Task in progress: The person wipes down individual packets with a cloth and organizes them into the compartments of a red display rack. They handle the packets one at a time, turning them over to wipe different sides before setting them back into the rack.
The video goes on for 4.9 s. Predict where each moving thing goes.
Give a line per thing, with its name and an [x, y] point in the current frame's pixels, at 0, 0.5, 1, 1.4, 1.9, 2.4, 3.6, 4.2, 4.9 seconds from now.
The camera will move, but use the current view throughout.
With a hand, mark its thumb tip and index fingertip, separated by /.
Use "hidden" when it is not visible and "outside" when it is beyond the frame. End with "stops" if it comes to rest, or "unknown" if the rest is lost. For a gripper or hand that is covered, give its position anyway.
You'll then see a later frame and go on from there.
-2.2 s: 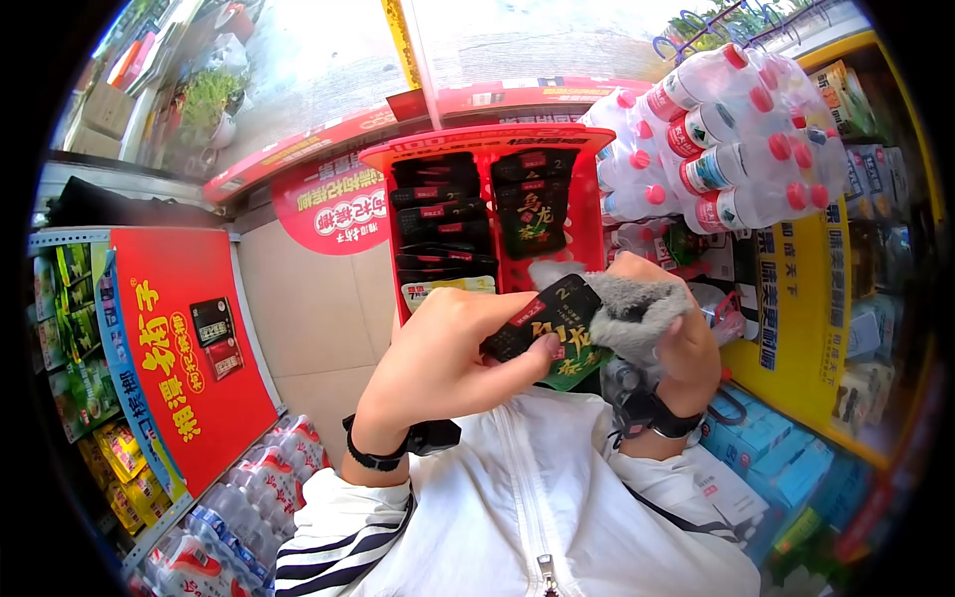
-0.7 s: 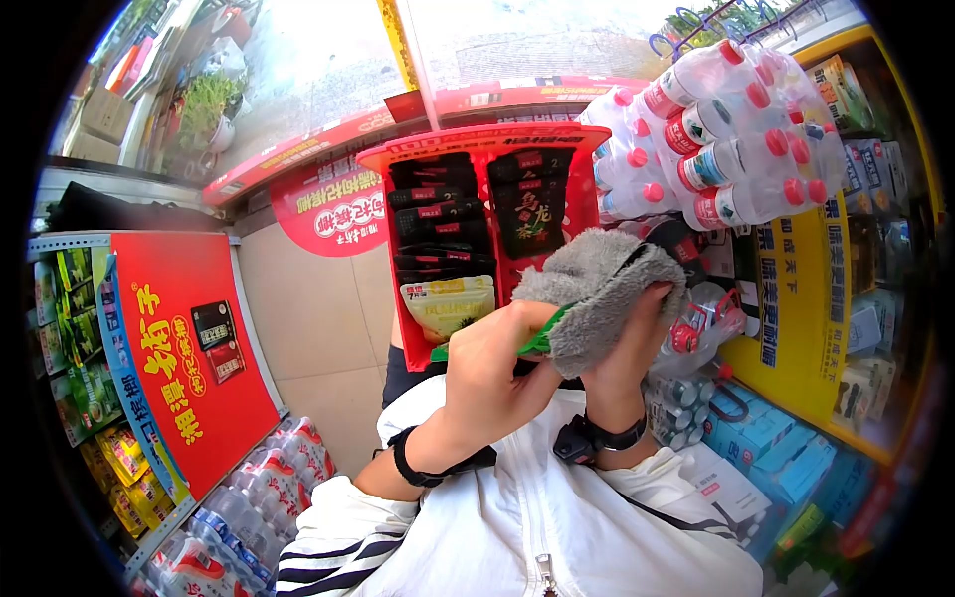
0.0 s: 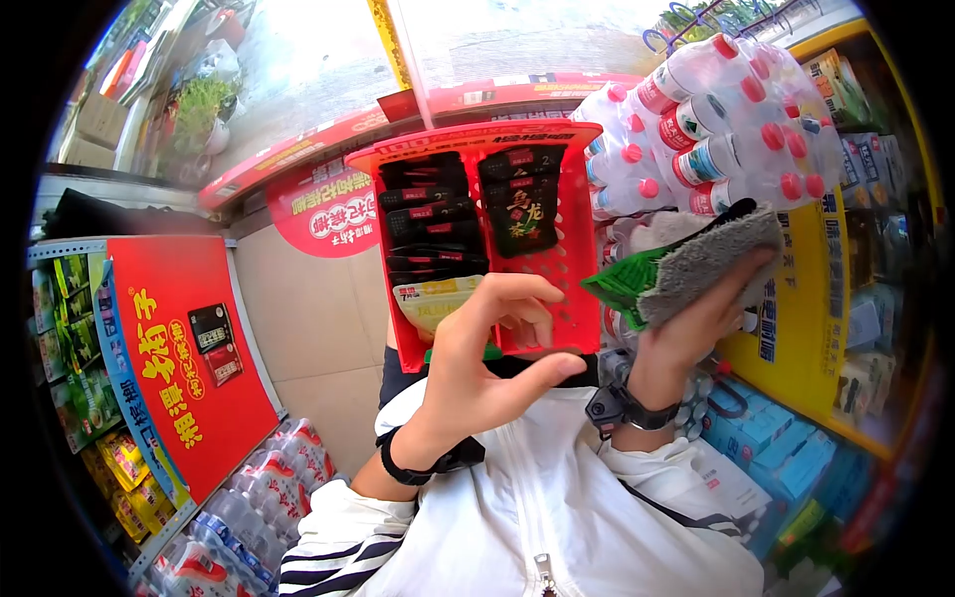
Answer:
gray cleaning cloth: [704, 263] [637, 282] [684, 266] [623, 234] [635, 254] [564, 323] [718, 258] [614, 298] [656, 276]
black and green oolong packet: [649, 269] [563, 289] [559, 286] [575, 359] [581, 413] [613, 408] [575, 285] [580, 283] [578, 335]
left hand: [566, 343]/[543, 289] [575, 333]/[560, 302] [550, 327]/[544, 290] [456, 324]/[571, 322] [502, 383]/[593, 344] [561, 316]/[597, 323] [533, 320]/[568, 300] [561, 351]/[554, 320] [556, 336]/[547, 319]
right hand: [750, 251]/[736, 224] [646, 258]/[627, 232] [731, 267]/[692, 211] [717, 266]/[674, 210] [679, 290]/[634, 233] [581, 344]/[561, 297] [772, 292]/[745, 228] [646, 252]/[616, 231] [713, 240]/[684, 235]

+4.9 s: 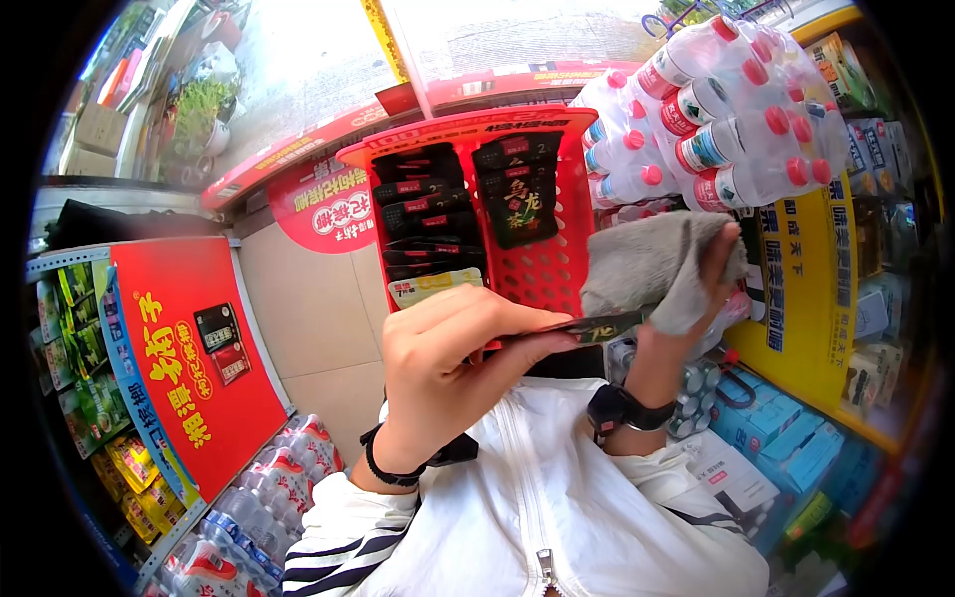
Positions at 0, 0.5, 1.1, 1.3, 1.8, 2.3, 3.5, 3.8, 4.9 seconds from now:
gray cleaning cloth: [660, 266] [702, 254] [630, 283] [631, 278] hidden hidden [634, 300] [630, 307] [540, 354]
black and green oolong packet: [579, 328] [533, 231] [535, 215] stops
black and green oolong packet: hidden hidden [694, 226] [694, 226] [694, 226] [688, 225] [510, 297] [366, 288] [427, 336]
black and green oolong packet: hidden hidden hidden hidden hidden hidden [559, 276] [431, 296] [447, 314]
left hand: [554, 330]/[543, 313] [521, 236]/[524, 219] [518, 242]/[524, 200] [506, 248]/[509, 213] [499, 247]/[506, 223] [496, 244]/[501, 224] [539, 316]/[532, 286] [366, 305]/[356, 275] [418, 350]/[422, 319]
right hand: [718, 228]/[688, 223] [766, 228]/[737, 210] [643, 243]/[635, 247] [645, 251]/[640, 251] [689, 225]/[687, 235] [680, 224]/[683, 243] [592, 314]/[596, 294] [626, 282]/[610, 256] [513, 378]/[479, 312]

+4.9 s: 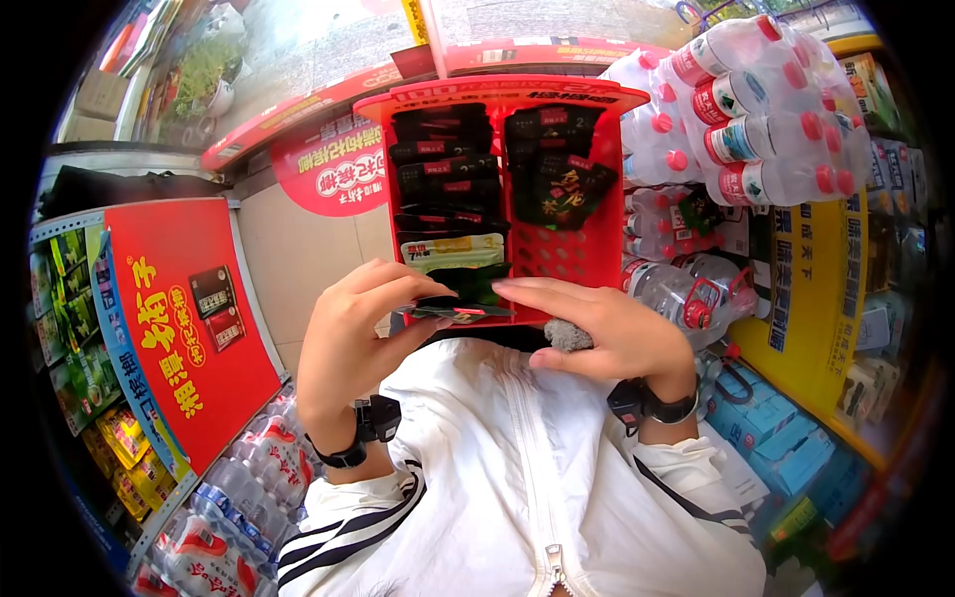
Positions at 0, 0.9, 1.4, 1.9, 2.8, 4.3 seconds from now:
gray cleaning cloth: [567, 336] [737, 189] [755, 244] [707, 225] [656, 272] [630, 255]
black and green oolong packet: [455, 310] [425, 326] [450, 321] [488, 281] [635, 268] [632, 252]
black and green oolong packet: [470, 287] [482, 313] [482, 313] hidden hidden hidden
left hand: [435, 324]/[443, 291] [382, 303]/[373, 288] [399, 290]/[392, 283] [441, 256]/[432, 236] [609, 347]/[595, 280] [555, 289]/[548, 281]
right hand: [537, 360]/[503, 286] [821, 228]/[775, 181] [785, 250]/[758, 197] [751, 247]/[720, 196] [659, 267]/[624, 259] [618, 278]/[622, 236]

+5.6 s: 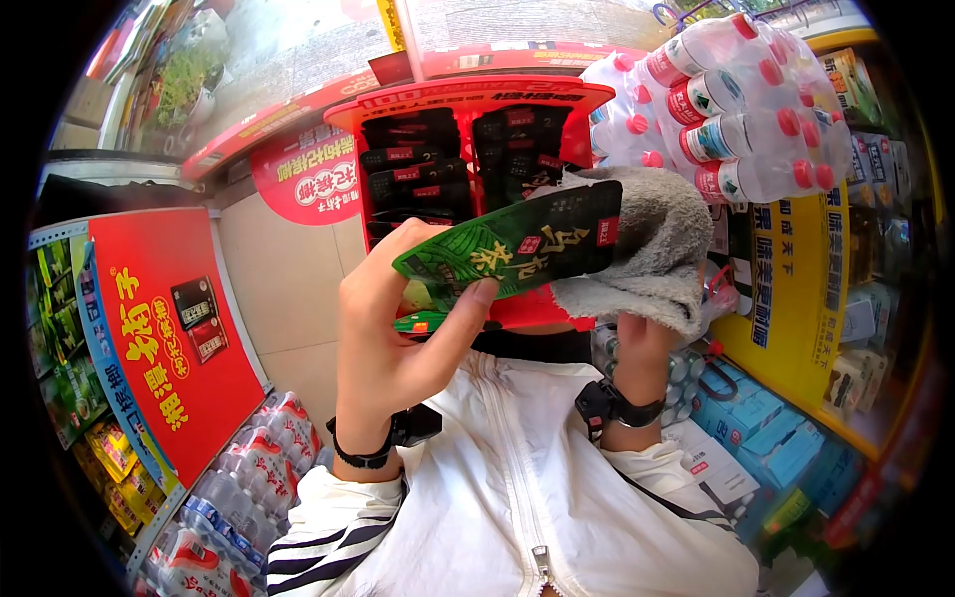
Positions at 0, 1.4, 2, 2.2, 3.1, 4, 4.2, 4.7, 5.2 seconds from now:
gray cleaning cloth: [649, 246] [631, 283] [645, 246] [626, 236] [639, 287] [635, 254] [640, 260] [641, 227] [628, 261]
black and green oolong packet: [515, 249] [553, 278] [546, 280] [519, 271] [565, 291] [565, 296] [569, 301] [567, 293] [559, 329]
left hand: [487, 282]/[480, 246] [523, 314]/[527, 283] [546, 324]/[555, 286] [522, 317]/[535, 285] [553, 342]/[557, 304] [551, 323]/[558, 291] [555, 331]/[559, 293] [551, 307]/[549, 278] [565, 339]/[564, 310]
right hand: [612, 285]/[657, 211] [559, 286]/[571, 246] [651, 257]/[621, 224] [676, 293]/[651, 238] [559, 294]/[578, 260] [595, 255]/[606, 236] [620, 234]/[610, 229] [639, 249]/[655, 213] [607, 253]/[603, 244]

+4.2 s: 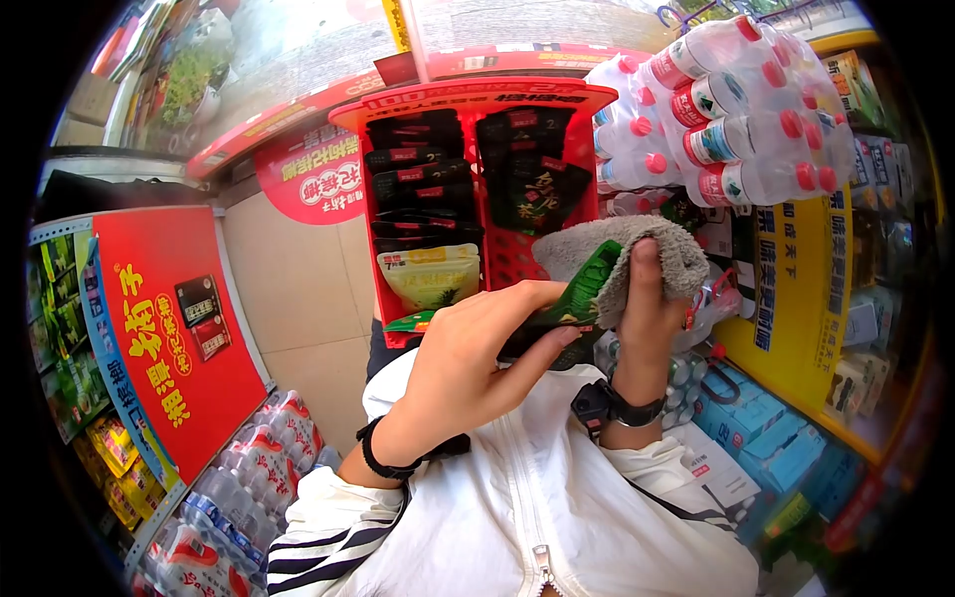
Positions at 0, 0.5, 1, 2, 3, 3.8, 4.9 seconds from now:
gray cleaning cloth: [642, 261] [643, 228] [630, 262] [577, 231] [617, 223] [581, 301] [579, 292]
black and green oolong packet: [571, 301] [569, 293] [560, 329] [579, 278] [454, 215] [551, 256] [572, 254]
left hand: [557, 331]/[561, 293] [553, 307]/[551, 278] [567, 339]/[566, 311] [541, 297]/[536, 278] [462, 261]/[455, 236] [514, 303]/[529, 265] [531, 323]/[541, 274]
right hand: [622, 235]/[612, 230] [641, 250]/[657, 215] [609, 254]/[605, 245] [598, 315]/[596, 257] [580, 311]/[590, 238] [536, 319]/[557, 249] [541, 299]/[563, 248]

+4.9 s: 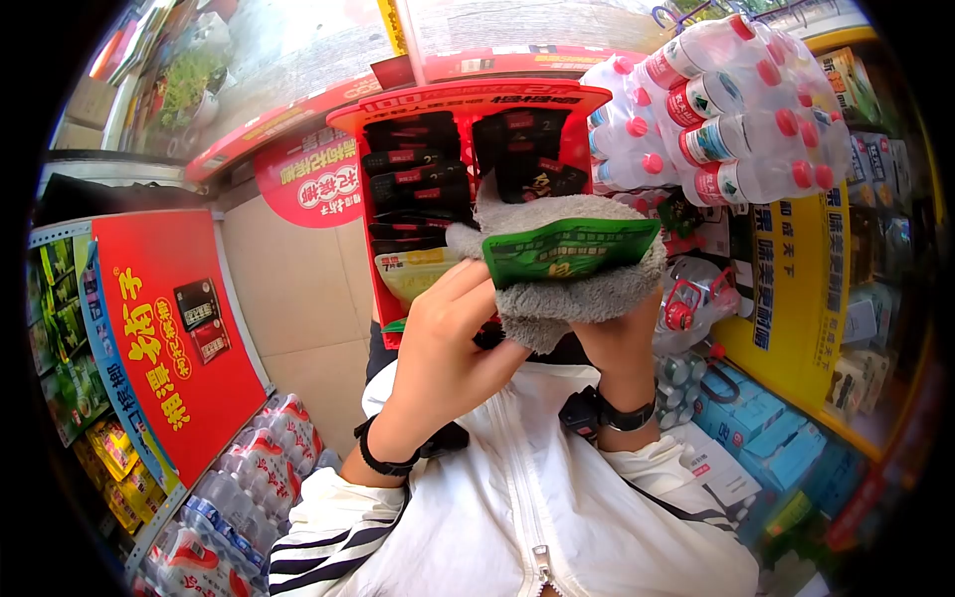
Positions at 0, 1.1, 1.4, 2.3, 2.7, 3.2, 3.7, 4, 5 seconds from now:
gray cleaning cloth: [575, 291] [581, 260] [600, 273] [571, 251] [581, 246] [571, 292] [588, 321] [531, 306] [614, 245]
black and green oolong packet: [567, 254] [488, 283] [500, 325] [567, 300] [459, 232] [556, 258] [558, 296] [446, 281] [502, 250]
left hand: [528, 323]/[537, 274] [457, 268]/[417, 266] [519, 296]/[502, 253] [530, 300]/[526, 286] [409, 266]/[398, 254] [498, 296]/[479, 285] [537, 327]/[531, 290] [428, 280]/[412, 261] [482, 273]/[473, 253]
right hand: [537, 299]/[558, 248] [532, 292]/[535, 251] [561, 282]/[576, 257] [534, 380]/[542, 285] [548, 337]/[556, 266] [545, 346]/[555, 277] [540, 317]/[548, 284] [483, 353]/[469, 297] [587, 256]/[586, 218]

